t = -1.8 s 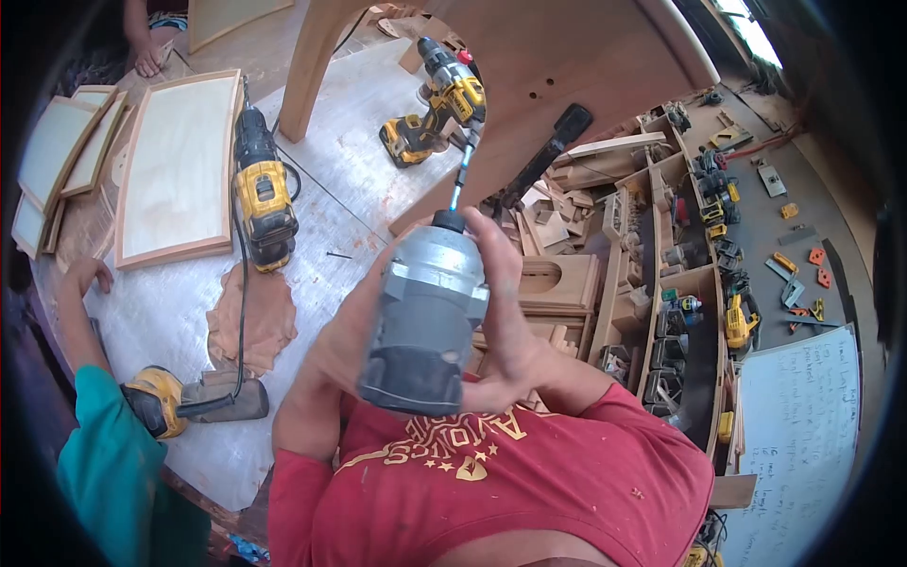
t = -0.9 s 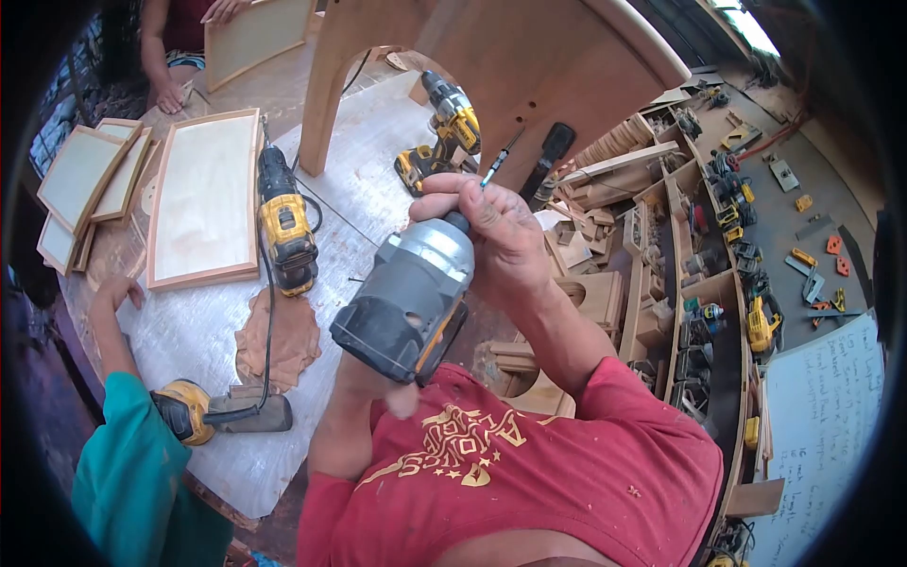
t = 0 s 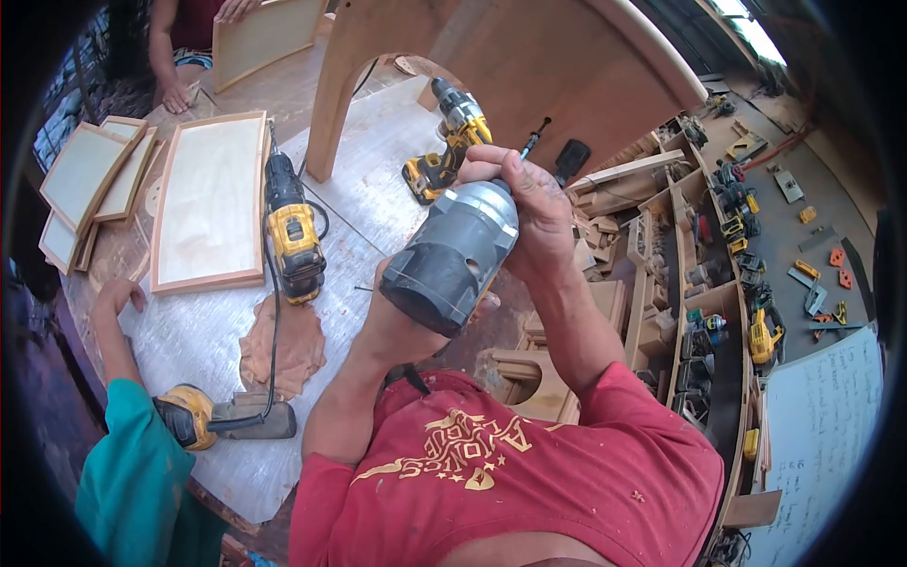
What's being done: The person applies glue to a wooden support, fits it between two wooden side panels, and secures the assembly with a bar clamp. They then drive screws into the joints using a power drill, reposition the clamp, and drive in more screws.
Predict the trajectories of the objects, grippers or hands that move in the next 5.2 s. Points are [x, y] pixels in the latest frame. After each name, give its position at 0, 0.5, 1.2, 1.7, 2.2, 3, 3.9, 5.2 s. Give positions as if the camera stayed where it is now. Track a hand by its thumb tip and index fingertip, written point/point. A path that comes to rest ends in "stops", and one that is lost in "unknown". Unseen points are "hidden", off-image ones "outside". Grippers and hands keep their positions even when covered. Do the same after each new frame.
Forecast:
grey and yellow impact driver: [451, 255] [429, 223] [432, 233] [437, 226] [449, 208] [459, 204] [471, 199] [391, 455]
left hand: [492, 304]/[477, 280] [472, 274]/[453, 242] [474, 283]/[457, 242] [481, 269]/[468, 228] [502, 250]/[491, 226] [510, 243]/[502, 228] [528, 235]/[500, 185] [442, 447]/[388, 406]
right hand: [518, 155]/[469, 151] [621, 133]/[623, 107] [603, 120]/[597, 109] [603, 118]/[599, 109] [602, 119]/[598, 112] [595, 119]/[595, 114] [594, 121]/[596, 111] [371, 287]/[372, 281]

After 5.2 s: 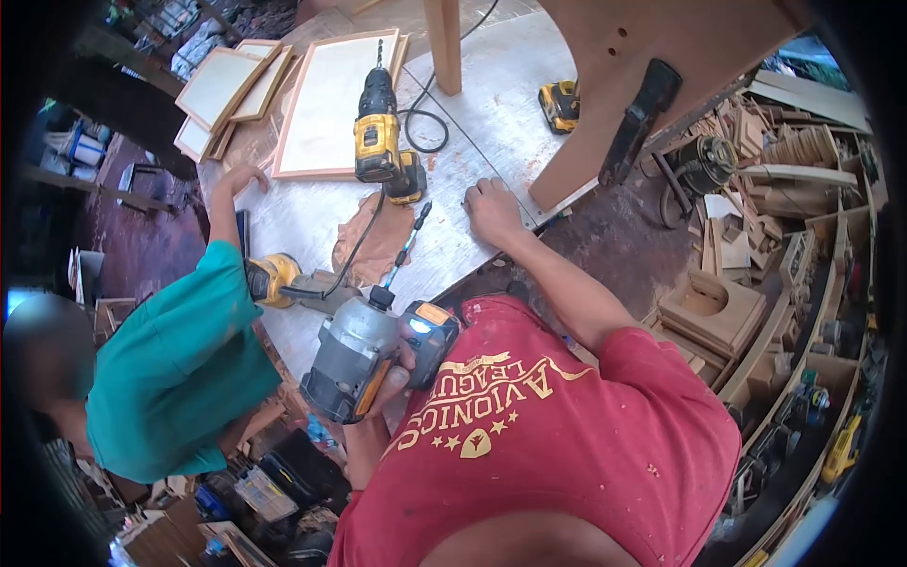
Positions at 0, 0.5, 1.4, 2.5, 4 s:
grey and yellow impact driver: [360, 354] [371, 374] [427, 390] [437, 205] [456, 176]
black screw: hidden [465, 221] [467, 235] [545, 47] [588, 27]
left hand: [410, 371]/[383, 313] [416, 398]/[400, 325] [445, 406]/[430, 361] [477, 247]/[464, 192] [457, 231]/[469, 188]
right hand: [469, 204]/[472, 198] [477, 217]/[466, 216] [472, 211]/[453, 185] [577, 82]/[557, 69] [676, 19]/[689, 15]

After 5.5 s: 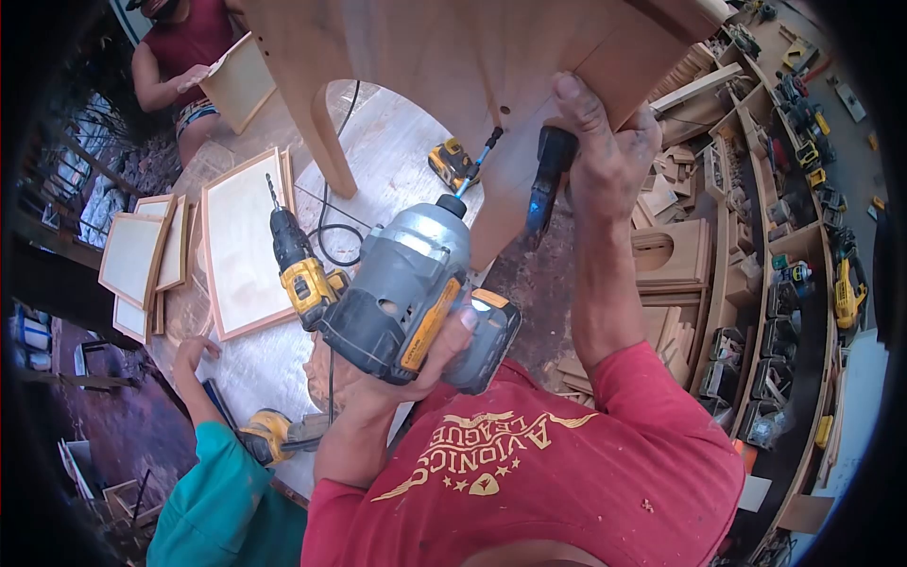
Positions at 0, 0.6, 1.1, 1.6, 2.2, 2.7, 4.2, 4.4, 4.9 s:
grey and yellow impact driver: [405, 292] [407, 283] [407, 280] [393, 386] [392, 294] [363, 276] hidden hidden hidden
long metal bar clamp: [546, 184] [546, 184] [546, 184] [546, 184] [546, 184] [546, 184] [664, 88] stops
left hand: [465, 315]/[448, 258] [474, 302]/[460, 261] [479, 304]/[460, 243] [454, 389]/[431, 345] [417, 291]/[400, 285] [398, 269]/[375, 262] [568, 138]/[539, 160] [568, 129]/[556, 143] [561, 133]/[533, 155]
right hand: [562, 81]/[574, 68] [562, 85]/[575, 65] [563, 80]/[573, 62] [564, 80]/[578, 60] [559, 92]/[573, 81] [573, 130]/[605, 68] [633, 16]/[622, 12] [618, 9]/[618, 5] outside

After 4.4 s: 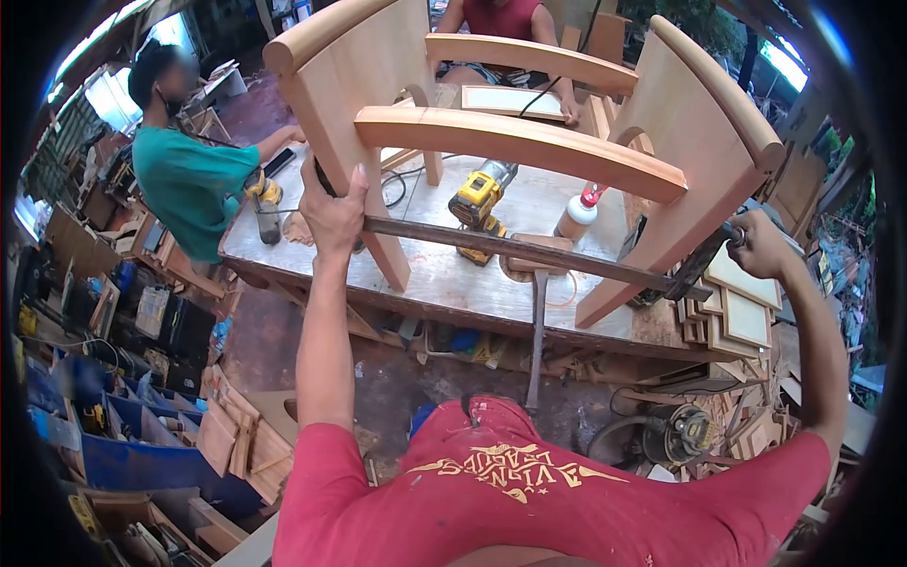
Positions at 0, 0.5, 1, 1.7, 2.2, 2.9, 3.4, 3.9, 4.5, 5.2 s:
long metal bar clamp: [524, 251] [524, 249] [544, 255] [539, 254] [534, 255] [512, 284] [505, 372] [608, 445] [681, 401] [681, 346]
left hand: [365, 165]/[322, 144] [364, 166]/[324, 148] [365, 166]/[319, 148] [344, 181]/[337, 171] [340, 181]/[341, 171] [349, 201]/[349, 207] [459, 313]/[420, 307] [689, 392]/[685, 373] [710, 305]/[700, 293] [639, 295]/[630, 274]
right hand: [738, 247]/[743, 243] [740, 227]/[735, 205] [744, 233]/[744, 217] [749, 253]/[755, 240] [750, 252]/[758, 236] [726, 280]/[724, 274] [614, 445]/[619, 423] [558, 505]/[561, 498] [648, 509]/[648, 506] [682, 426]/[683, 422]

